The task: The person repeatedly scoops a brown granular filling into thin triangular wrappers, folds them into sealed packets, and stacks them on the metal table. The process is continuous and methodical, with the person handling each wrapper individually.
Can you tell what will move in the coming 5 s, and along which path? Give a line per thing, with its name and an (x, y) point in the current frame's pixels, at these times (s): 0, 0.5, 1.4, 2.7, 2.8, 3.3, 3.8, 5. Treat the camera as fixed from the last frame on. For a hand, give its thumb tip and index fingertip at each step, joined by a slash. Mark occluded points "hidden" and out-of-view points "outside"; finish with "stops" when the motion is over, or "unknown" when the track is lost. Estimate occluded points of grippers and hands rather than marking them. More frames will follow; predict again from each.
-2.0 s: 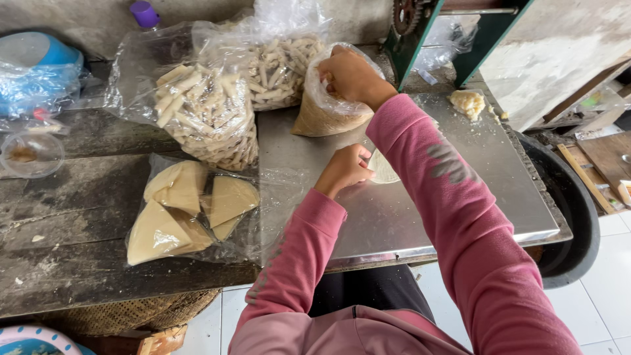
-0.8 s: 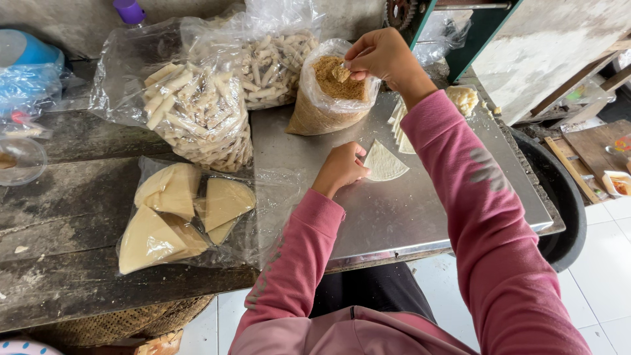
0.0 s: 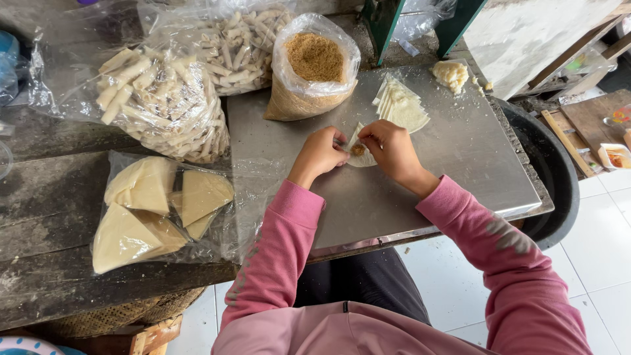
small flat teal and white scoop: (358, 149) (345, 123) (315, 61) stops
thin triangular pastry wrapper: (360, 150) (367, 147) stops
left hand: (347, 156)/(343, 141) (349, 154)/(346, 139) (374, 118)/(366, 95) (341, 139)/(338, 137) (345, 152)/(336, 148) (356, 153)/(352, 152) (365, 169)/(362, 157) (362, 147)/(357, 145)
right hand: (366, 142)/(364, 136) (394, 143)/(384, 138) (358, 121)/(350, 96) (398, 147)/(400, 143) (394, 151)/(398, 146) (387, 143)/(392, 141) (378, 158)/(374, 152) (366, 150)/(372, 143)

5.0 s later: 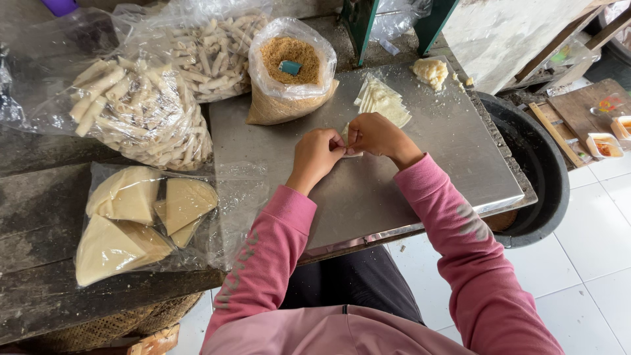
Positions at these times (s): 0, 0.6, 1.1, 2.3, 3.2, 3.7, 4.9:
thin triangular pastry wrapper: (350, 148) (347, 144) (347, 138) (350, 134) (342, 119) (230, 79) hidden
left hand: (345, 149)/(340, 147) (346, 152)/(338, 150) (343, 146)/(337, 144) (343, 140)/(339, 137) (331, 128)/(327, 122) (216, 104)/(207, 95) (365, 114)/(364, 112)
right hand: (350, 152)/(356, 144) (351, 151)/(353, 147) (354, 146)/(354, 143) (354, 139)/(354, 134) (342, 104)/(348, 97) (337, 109)/(345, 91) (378, 112)/(382, 104)

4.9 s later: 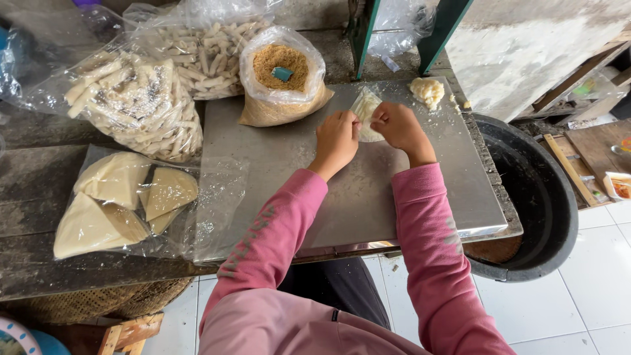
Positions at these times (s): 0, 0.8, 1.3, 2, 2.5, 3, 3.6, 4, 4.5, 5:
small flat teal and white scoop: (282, 74) (282, 74) (282, 74) (274, 52) (279, 66) (331, 106) (327, 153) (346, 148) (286, 75) (286, 75)
thin triangular pastry wrapper: (368, 118) (326, 144) (330, 149) (321, 152) (327, 148) (329, 149) (325, 151) (331, 150) stops
left hand: (357, 125)/(356, 124) (311, 135)/(314, 144) (312, 156)/(312, 141) (310, 154)/(308, 140) (311, 155)/(309, 141) (311, 155)/(309, 142) (310, 157)/(309, 142) (311, 157)/(311, 143) (321, 157)/(320, 147) (324, 160)/(321, 156)
right hand: (370, 124)/(375, 117) (323, 155)/(319, 151) (292, 62)/(284, 55) (273, 36)/(271, 35) (278, 56)/(280, 54) (337, 102)/(340, 102) (326, 146)/(327, 141) (342, 145)/(341, 142) (290, 56)/(296, 46) (350, 157)/(357, 153)

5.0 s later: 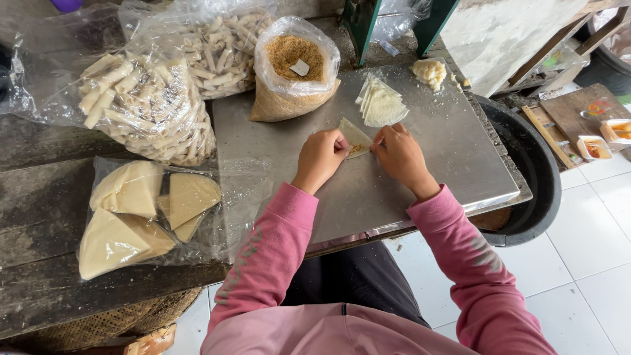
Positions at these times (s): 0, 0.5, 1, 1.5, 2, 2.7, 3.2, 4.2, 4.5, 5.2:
thin triangular pastry wrapper: (354, 140) (349, 138) (351, 141) (349, 139) (347, 134) (346, 130) (349, 131) (350, 134) (341, 130) (349, 123)
left hand: (348, 152)/(344, 148) (349, 162)/(346, 152) (350, 150)/(345, 150) (346, 142)/(342, 141) (347, 142)/(341, 140) (344, 137)/(336, 136) (345, 135)/(340, 135) (340, 134)/(334, 134) (336, 130)/(333, 124) (340, 125)/(341, 121)
right hand: (373, 146)/(379, 142) (359, 151)/(356, 143) (355, 159)/(353, 149) (351, 147)/(354, 141) (353, 145)/(355, 140) (350, 136)/(355, 132) (355, 135)/(355, 132) (357, 137)/(352, 132) (363, 140)/(347, 120) (351, 130)/(354, 110)

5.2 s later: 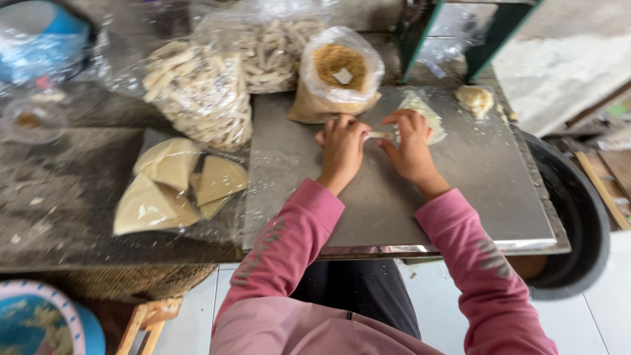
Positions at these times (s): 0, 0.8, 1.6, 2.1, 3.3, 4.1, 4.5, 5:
small flat teal and white scoop: (342, 76) (342, 76) (342, 76) (342, 76) (342, 76) (324, 71) (323, 80) (355, 75)
thin triangular pastry wrapper: hidden hidden (415, 121) (436, 110) (377, 156) (369, 161) (372, 158) (375, 155)
left hand: (367, 136)/(368, 132) (341, 103)/(350, 93) (396, 139)/(393, 138) (393, 135)/(402, 124) (364, 160)/(356, 145) (357, 165)/(352, 151) (357, 164)/(353, 150) (353, 161)/(352, 149)
right hand: (376, 142)/(382, 123) (422, 126)/(428, 113) (413, 128)/(418, 121) (443, 112)/(447, 114) (393, 103)/(394, 103) (330, 69)/(328, 66) (322, 78)/(324, 72) (360, 65)/(361, 63)

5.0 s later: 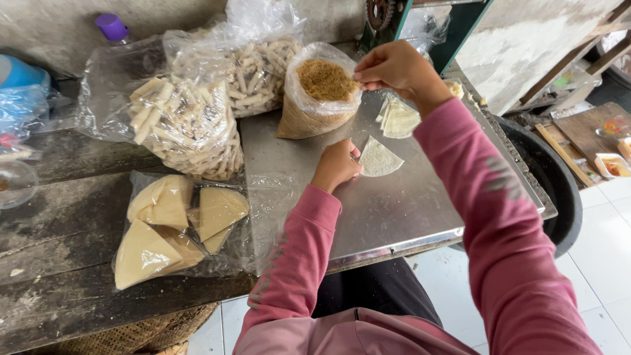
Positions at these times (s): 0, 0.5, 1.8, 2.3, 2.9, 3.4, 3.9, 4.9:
small flat teal and white scoop: (350, 85) (371, 161) (317, 96) stops
left hand: (358, 167)/(355, 156) (355, 171)/(353, 158) (370, 165)/(365, 155) (370, 164)/(367, 154) (374, 180)/(371, 166) (372, 165)/(368, 161) (370, 163)/(368, 160) (370, 152)/(363, 154)
right hand: (358, 75)/(359, 73) (374, 152)/(376, 150) (387, 104)/(389, 92) (396, 157)/(400, 154) (382, 170)/(378, 163) (381, 171)/(378, 161) (375, 164)/(379, 157) (374, 154)/(379, 151)

